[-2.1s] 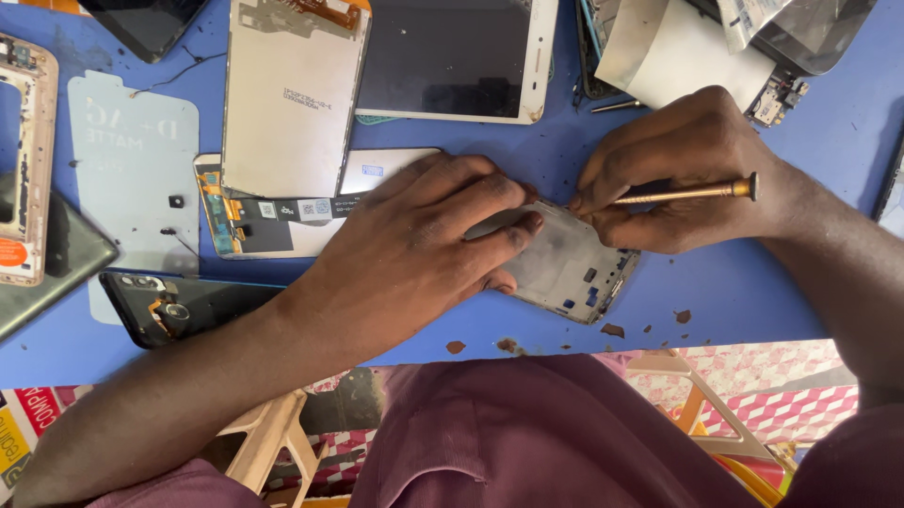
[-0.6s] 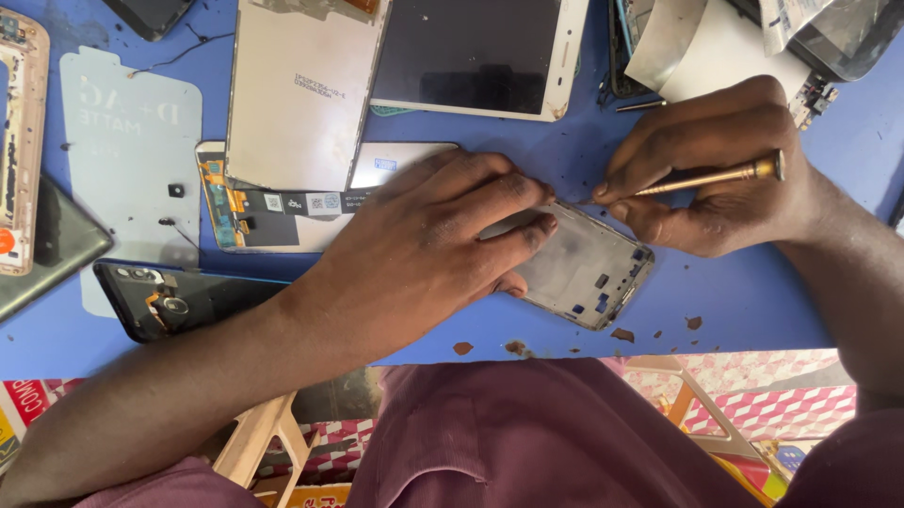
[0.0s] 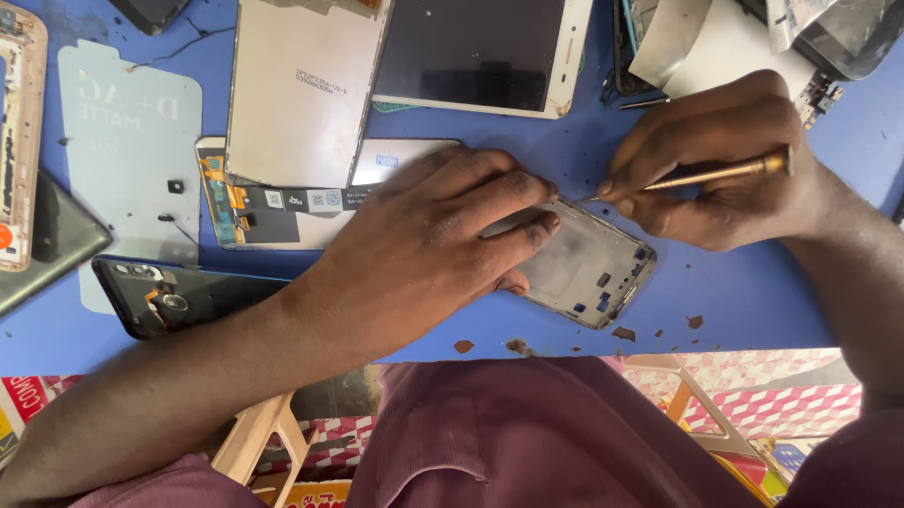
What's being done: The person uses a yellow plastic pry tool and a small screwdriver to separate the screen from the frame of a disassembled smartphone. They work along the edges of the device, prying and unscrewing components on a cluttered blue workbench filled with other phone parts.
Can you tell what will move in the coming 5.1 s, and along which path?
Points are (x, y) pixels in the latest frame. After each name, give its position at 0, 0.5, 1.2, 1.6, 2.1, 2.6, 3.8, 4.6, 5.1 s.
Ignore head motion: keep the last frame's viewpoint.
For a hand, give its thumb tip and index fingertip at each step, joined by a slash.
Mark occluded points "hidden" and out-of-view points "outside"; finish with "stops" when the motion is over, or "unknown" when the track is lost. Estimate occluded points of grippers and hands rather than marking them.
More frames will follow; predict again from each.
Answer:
gold precision screwdriver: (695, 178) (689, 182) (691, 185) (690, 187) (690, 186) (689, 187) (691, 188) (699, 194) (692, 197)
right hand: (626, 204)/(631, 192) (630, 216)/(627, 195) (631, 215)/(627, 197) (630, 212)/(631, 196) (630, 213)/(628, 197) (628, 214)/(632, 196) (629, 212)/(630, 198) (628, 217)/(639, 205) (626, 219)/(635, 211)

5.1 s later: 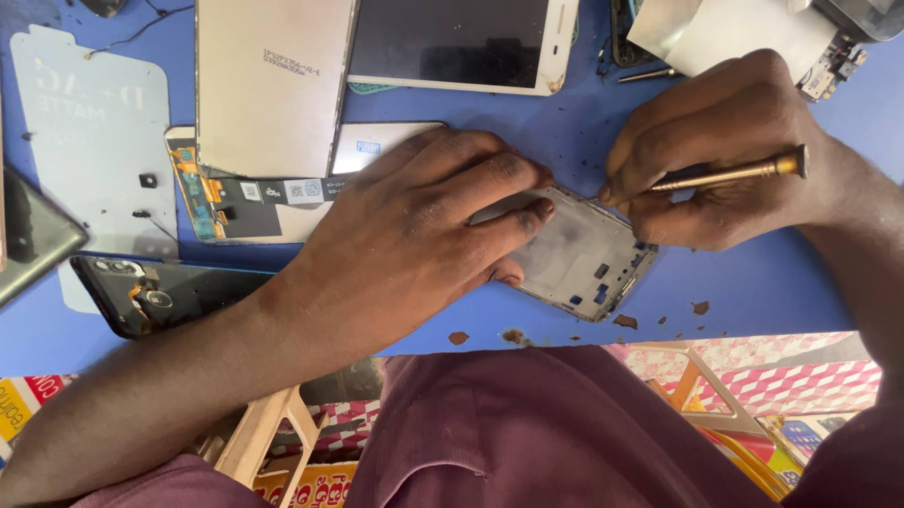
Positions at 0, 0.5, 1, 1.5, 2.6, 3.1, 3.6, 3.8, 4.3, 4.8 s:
right hand: (631, 203)/(641, 195) (633, 196)/(642, 185) (629, 201)/(638, 186) (630, 196)/(638, 183) (627, 203)/(634, 188) (621, 203)/(624, 185) (620, 200)/(627, 182) (618, 202)/(624, 182) (623, 210)/(635, 185) (623, 193)/(622, 175)

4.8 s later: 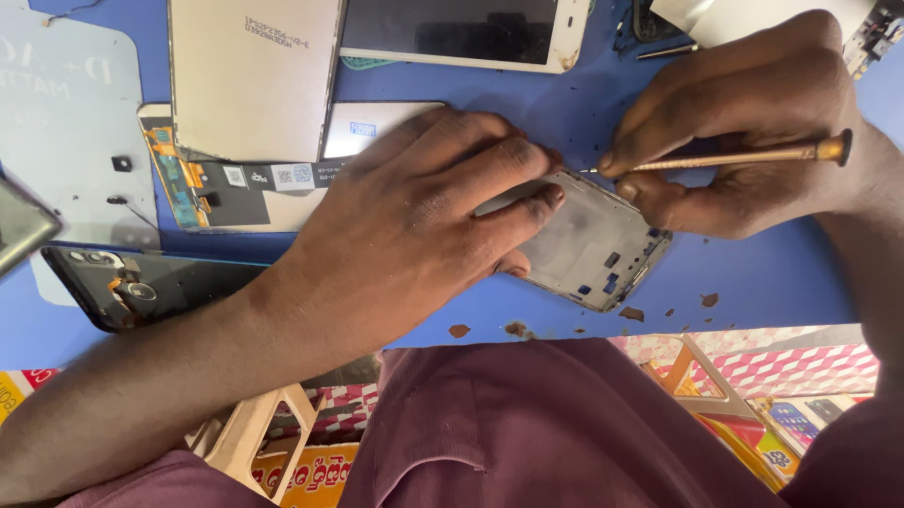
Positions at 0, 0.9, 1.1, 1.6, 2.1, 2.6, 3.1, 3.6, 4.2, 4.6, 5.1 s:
gold precision screwdriver: (720, 159) (711, 176) (699, 187) (715, 178) (715, 174) (714, 176) (724, 164) (710, 174) (710, 173) (713, 175) (723, 176)
left hand: (512, 278)/(540, 200) (519, 285)/(549, 177) (516, 285)/(551, 178) (516, 284)/(557, 177) (516, 283)/(556, 178) stops
right hand: (635, 179)/(635, 159) (618, 200)/(615, 173) (626, 196)/(621, 167) (632, 185)/(631, 168) (632, 180)/(632, 169) (630, 177)/(633, 168) (628, 180)/(631, 166) (631, 179)/(628, 170) (635, 180)/(631, 171) (630, 184)/(633, 173) (638, 183)/(644, 175)

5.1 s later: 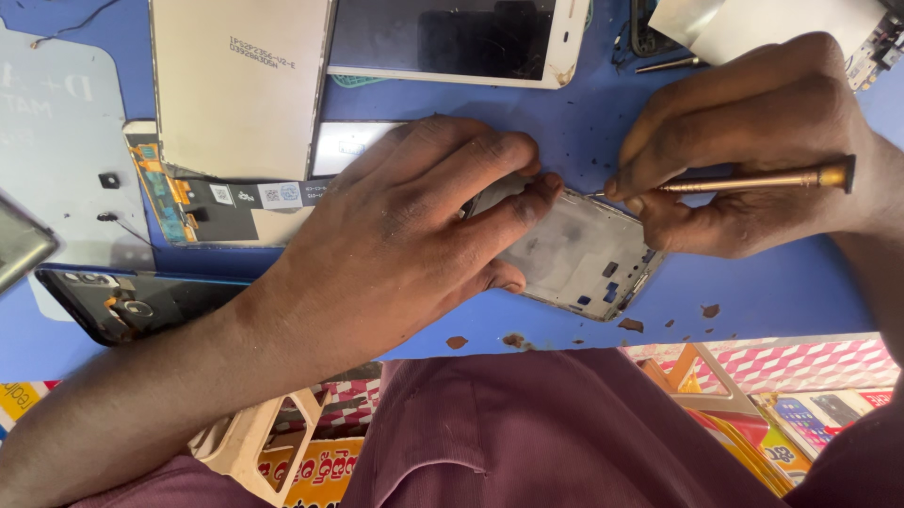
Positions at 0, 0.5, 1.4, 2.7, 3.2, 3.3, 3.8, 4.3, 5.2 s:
right hand: (636, 190)/(643, 181) (638, 192)/(646, 181) (636, 194)/(646, 178) (634, 190)/(643, 175) (624, 201)/(627, 183) (628, 195)/(630, 180) (628, 194)/(641, 176) (622, 198)/(624, 175) (625, 201)/(623, 174)

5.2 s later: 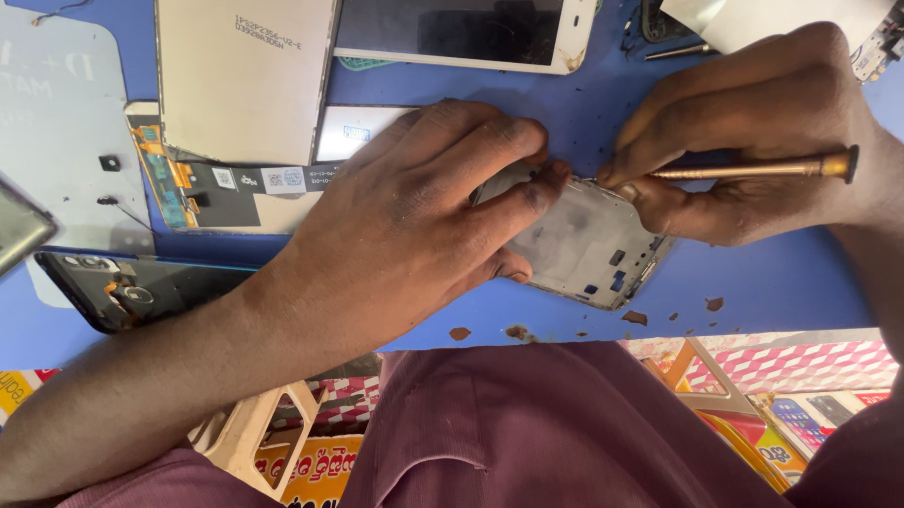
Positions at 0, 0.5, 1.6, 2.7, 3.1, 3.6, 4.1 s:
gold precision screwdriver: (723, 171) (724, 173) (703, 187) (827, 175) (774, 143) (801, 129) (646, 240)
grey metal phone frame: (568, 233) (570, 232) (589, 243) (585, 250) (586, 262) (581, 232) (562, 199)
left hand: (518, 279)/(551, 185) (513, 278)/(549, 191) (546, 279)/(564, 176) (544, 300)/(547, 189) (563, 295)/(530, 228) (556, 262)/(509, 230) (536, 218)/(463, 224)
right hand: (636, 191)/(635, 163) (637, 191)/(640, 167) (623, 217)/(626, 176) (698, 165)/(724, 137) (701, 115)/(684, 94) (739, 102)/(717, 70) (594, 220)/(603, 208)

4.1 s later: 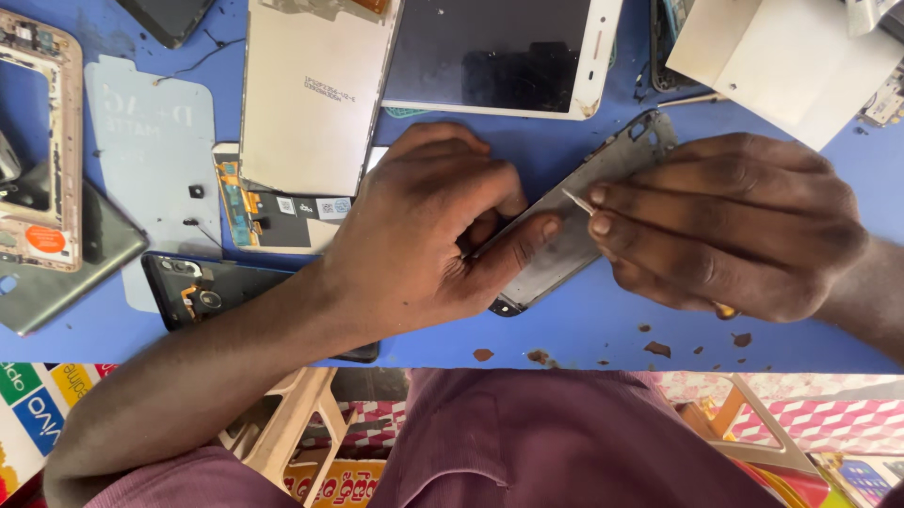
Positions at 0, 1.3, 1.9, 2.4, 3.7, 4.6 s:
gold precision screwdriver: (647, 253) (655, 240) (732, 229) (702, 226) (688, 220) (678, 214)
grey metal phone frame: (575, 216) (577, 211) (618, 202) (619, 220) (620, 210) (618, 206)
left hand: (553, 231)/(493, 233) (559, 233)/(493, 226) (555, 289)/(534, 231) (526, 315)/(536, 273) (517, 291)/(520, 289) (514, 289)/(521, 286)
right hand: (603, 235)/(610, 225) (609, 209)/(611, 199) (650, 228)/(667, 191) (645, 236)/(648, 192) (612, 219)/(615, 207) (607, 217)/(611, 205)

